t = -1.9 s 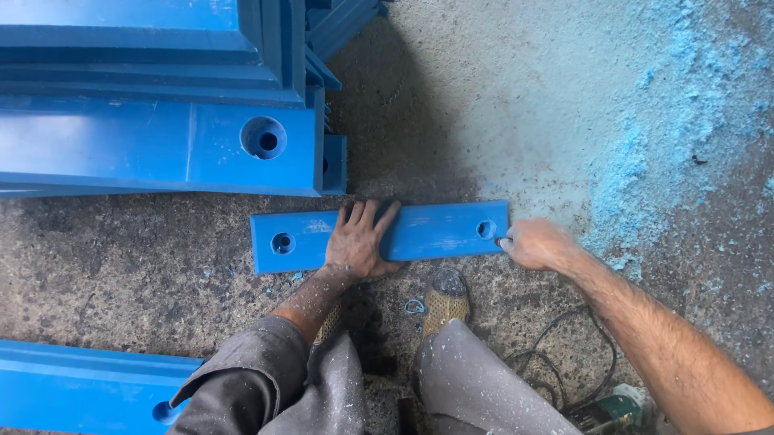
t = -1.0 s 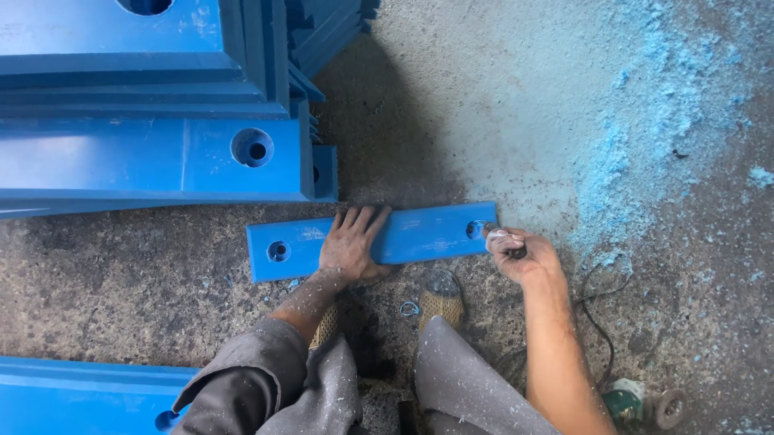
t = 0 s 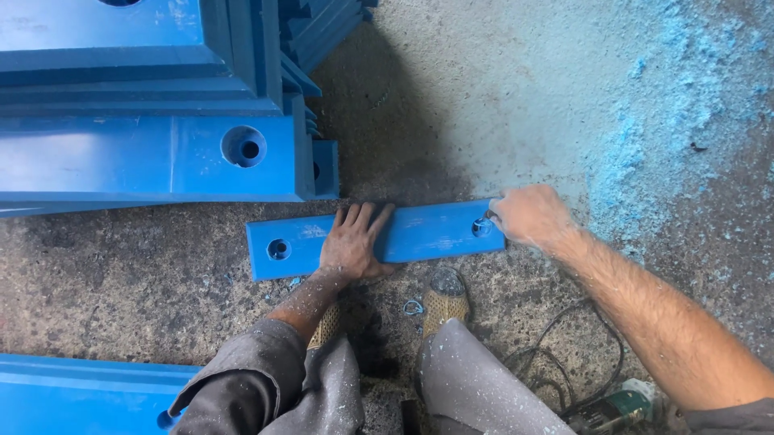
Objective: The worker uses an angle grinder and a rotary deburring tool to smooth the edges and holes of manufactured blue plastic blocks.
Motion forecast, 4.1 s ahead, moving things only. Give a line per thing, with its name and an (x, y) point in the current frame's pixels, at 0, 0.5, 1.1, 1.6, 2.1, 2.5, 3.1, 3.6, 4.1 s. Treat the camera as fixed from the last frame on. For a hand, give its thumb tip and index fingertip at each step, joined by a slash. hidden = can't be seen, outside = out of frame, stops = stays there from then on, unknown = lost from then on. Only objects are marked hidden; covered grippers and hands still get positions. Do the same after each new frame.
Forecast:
handheld deburring tool: (492, 216) (493, 241) (510, 267) (433, 229) (431, 219) (426, 249) (510, 261) (499, 283) (483, 240)
blue plastic block with two holes: (377, 238) (375, 236) (402, 235) (503, 207) (495, 210) (493, 211) (497, 212) (509, 205) (420, 248)
left hand: (391, 274)/(388, 205) (387, 272)/(387, 203) (328, 277)/(314, 215) (402, 269)/(392, 198) (401, 272)/(394, 203) (401, 270)/(394, 203) (406, 273)/(398, 205) (427, 260)/(412, 238) (316, 310)/(340, 226)
right hand: (492, 223)/(502, 213) (493, 238)/(504, 250) (510, 253)/(497, 261) (439, 241)/(435, 225) (435, 230)/(442, 218) (424, 250)/(439, 264) (505, 237)/(489, 247) (503, 255)/(493, 261) (471, 269)/(482, 195)

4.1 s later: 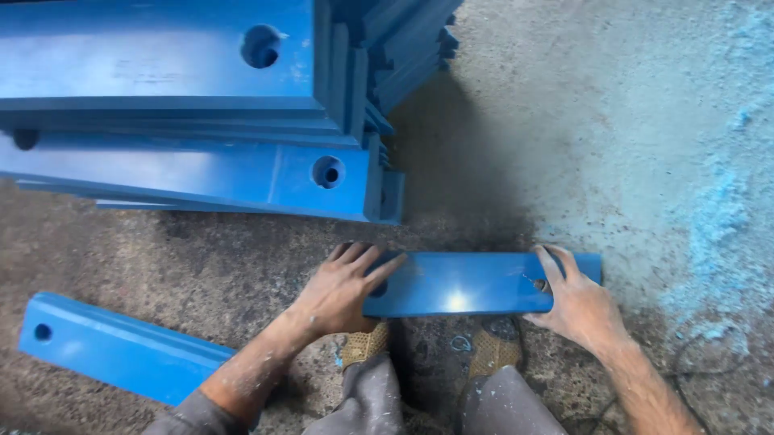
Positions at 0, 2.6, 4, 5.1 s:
handheld deburring tool: (543, 286) hidden (545, 283) (562, 299)
blue plastic block with two holes: (474, 283) (128, 374) stops
blue plastic block with two holes: (121, 51) (133, 133) (429, 278) (428, 279)
left hand: (368, 326)/(400, 251) (111, 205)/(82, 64) (436, 314)/(444, 248) (428, 317)/(445, 248)
right hand: (527, 315)/(546, 241) (470, 332)/(480, 316) (564, 289)/(563, 285) (563, 283)/(540, 288)

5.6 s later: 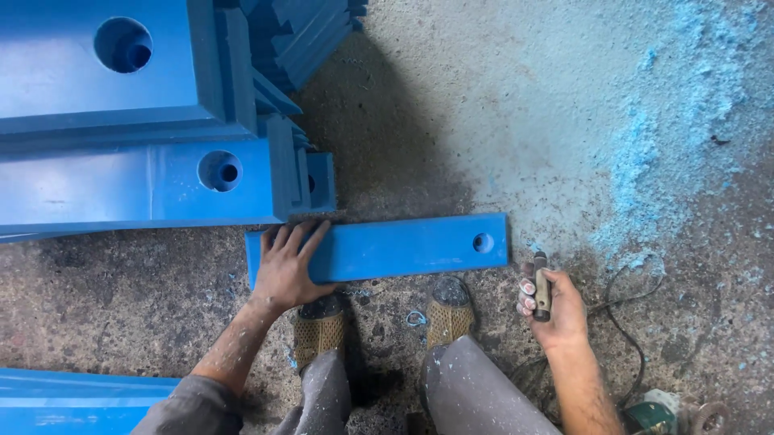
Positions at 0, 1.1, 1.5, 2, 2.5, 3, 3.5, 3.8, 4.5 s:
handheld deburring tool: (542, 290) (413, 257) (393, 231) (408, 254) (390, 259) (435, 288) (451, 314) (478, 302) (489, 282)
blue plastic block with two holes: (377, 250) (476, 223) (476, 223) (476, 225) (477, 226) (473, 227) (478, 225) stops
left hand: (335, 290)/(328, 219) (379, 283)/(352, 216) (379, 282)/(352, 218) (383, 285)/(353, 221) (380, 287)/(354, 222) (382, 291)/(358, 229) (361, 277)/(360, 270) (375, 270)/(359, 240) (387, 260)/(372, 248)
right hand: (547, 271)/(524, 270) (410, 263)/(405, 241) (406, 246)/(393, 228) (407, 261)/(432, 264) (381, 241)/(378, 251) (431, 273)/(416, 289) (442, 299)/(433, 314) (460, 287)/(465, 302) (473, 269)/(473, 280)

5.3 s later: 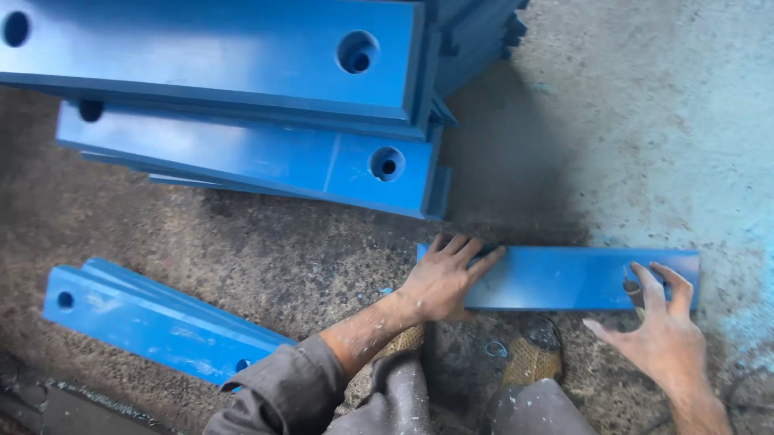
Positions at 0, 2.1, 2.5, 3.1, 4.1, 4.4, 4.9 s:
handheld deburring tool: (634, 290) hidden hidden (587, 314) (629, 317) (642, 298) (639, 284)
blue plastic block with two holes: (560, 278) (140, 371) stops
blue plastic block with two holes: (187, 46) (187, 46) (194, 79) (305, 266) (446, 265) (488, 272) (491, 272)
left hand: (467, 319)/(497, 245) (213, 216)/(167, 137) (230, 145)/(199, 6) (333, 278)/(358, 223) (443, 302)/(453, 231) (495, 309)/(504, 240) (493, 313)/(508, 243)

